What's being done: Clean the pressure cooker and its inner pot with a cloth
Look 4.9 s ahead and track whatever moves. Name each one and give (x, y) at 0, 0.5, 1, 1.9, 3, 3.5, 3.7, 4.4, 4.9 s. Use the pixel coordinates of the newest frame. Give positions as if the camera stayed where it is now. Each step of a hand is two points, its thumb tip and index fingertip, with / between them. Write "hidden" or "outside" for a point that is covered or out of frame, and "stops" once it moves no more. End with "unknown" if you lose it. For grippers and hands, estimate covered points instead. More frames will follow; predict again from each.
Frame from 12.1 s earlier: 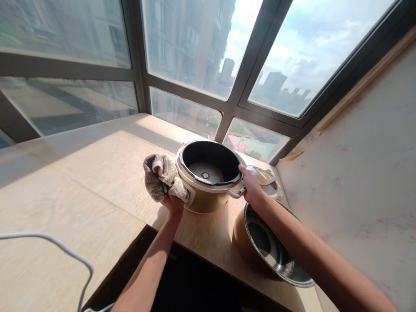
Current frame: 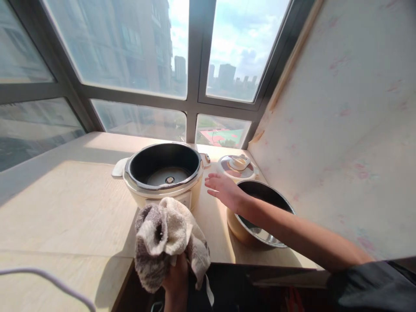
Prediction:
gray and white cloth: (169, 240) (207, 228) (277, 210) (335, 225) hidden (277, 207) stops
dark-lined metal inner pot: (261, 217) (261, 217) (261, 217) (245, 213) (262, 210) (267, 187) (279, 168) (201, 134) (170, 148)
left hand: (186, 234)/(180, 228) (217, 226)/(211, 212) (296, 228)/(249, 194) (243, 209)/(231, 197) (236, 220)/(228, 197) (227, 199)/(217, 173) (230, 182)/(217, 159) (158, 136)/(148, 116) (126, 141)/(117, 124)
right hand: (205, 181)/(208, 175) (254, 262)/(234, 205) (325, 231)/(274, 194) (345, 210)/(329, 204) unknown

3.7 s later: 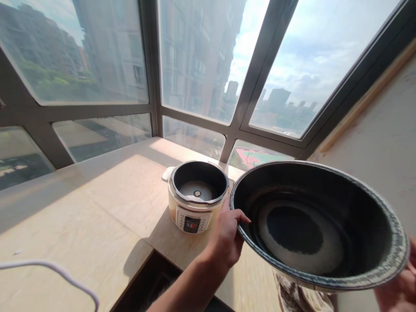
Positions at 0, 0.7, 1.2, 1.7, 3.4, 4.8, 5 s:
dark-lined metal inner pot: (315, 225) (233, 160) (204, 164) (206, 167) (203, 184) (198, 181) (198, 180)
left hand: (249, 221)/(243, 194) (203, 165)/(200, 148) (182, 162)/(180, 149) (182, 165)/(181, 154) (180, 183)/(180, 170) unknown

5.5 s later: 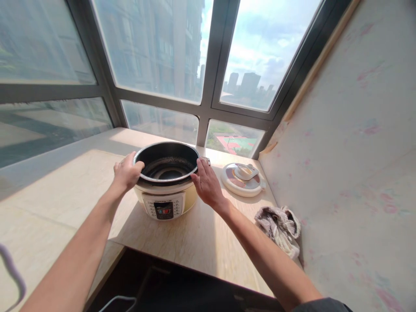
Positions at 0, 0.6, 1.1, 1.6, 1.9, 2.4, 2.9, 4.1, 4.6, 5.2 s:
gold and white pressure cooker body: (166, 191) (166, 191) (166, 191) (166, 191) (166, 191) (165, 189) (178, 196) (178, 200) (179, 197) (168, 203)
dark-lined metal inner pot: (167, 163) (167, 165) (167, 166) (166, 167) (166, 168) (167, 169) (180, 176) stops
round white-rimmed cooker lid: (242, 179) (242, 179) (242, 179) (242, 179) (242, 179) (242, 179) (242, 179) (241, 178) (242, 145) (199, 161)
left hand: (145, 162)/(137, 154) (140, 162)/(137, 154) (137, 166)/(140, 157) (134, 163)/(137, 157) (120, 164)/(118, 160) unknown
right hand: (190, 175)/(194, 159) (192, 177)/(195, 159) (193, 177)/(197, 159) (195, 177)/(195, 160) (210, 157)/(210, 162) (204, 155)/(206, 170) (219, 162)/(221, 176) (239, 166)/(244, 165) (241, 129)/(244, 130) (192, 138)/(196, 136)

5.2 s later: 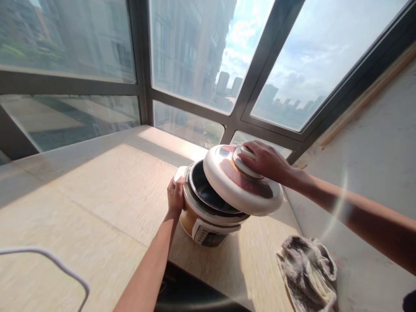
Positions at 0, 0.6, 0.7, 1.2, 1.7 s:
round white-rimmed cooker lid: (242, 179) (227, 182) (226, 183) (222, 185) (220, 186)
right hand: (239, 154)/(241, 152) (221, 160)/(226, 157) (221, 161)/(225, 158) (216, 164)/(221, 162) (215, 163)/(219, 160)

